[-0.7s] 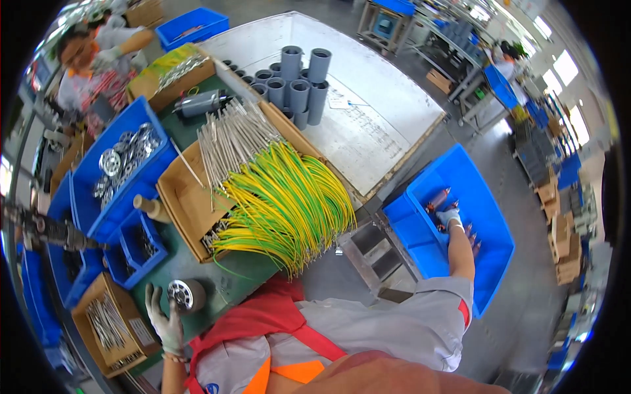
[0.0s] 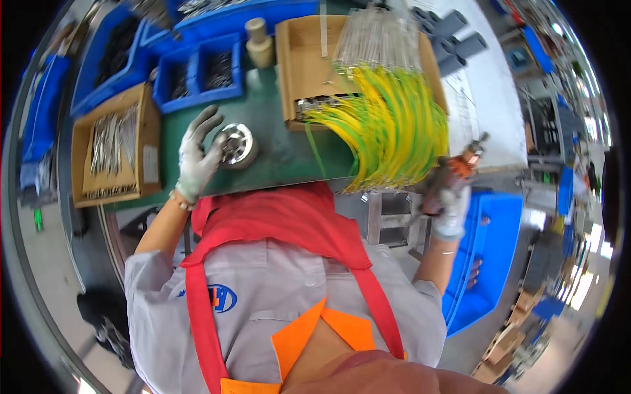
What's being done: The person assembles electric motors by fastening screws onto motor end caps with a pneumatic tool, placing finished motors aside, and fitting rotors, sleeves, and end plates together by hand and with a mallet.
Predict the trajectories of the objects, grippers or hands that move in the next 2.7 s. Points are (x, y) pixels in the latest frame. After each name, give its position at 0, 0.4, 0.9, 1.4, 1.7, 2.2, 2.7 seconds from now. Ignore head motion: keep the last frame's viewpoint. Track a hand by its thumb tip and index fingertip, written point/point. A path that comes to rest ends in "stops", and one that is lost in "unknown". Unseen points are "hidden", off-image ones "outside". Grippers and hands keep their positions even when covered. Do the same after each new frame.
motor rotor with copper windings: (454, 174) (308, 164) (298, 166) (225, 134) (229, 130) (259, 121) hidden
beige mallet: (259, 44) (259, 44) (259, 44) (259, 44) (259, 44) (259, 44) (172, 83)
left hand: (221, 137)/(219, 118) (242, 170)/(217, 130) unknown
right hand: (444, 192)/(443, 168) (286, 182)/(293, 144) (284, 173)/(278, 161) (214, 143)/(211, 125) (217, 141)/(214, 124) (256, 37)/(275, 16) (172, 114)/(187, 53)

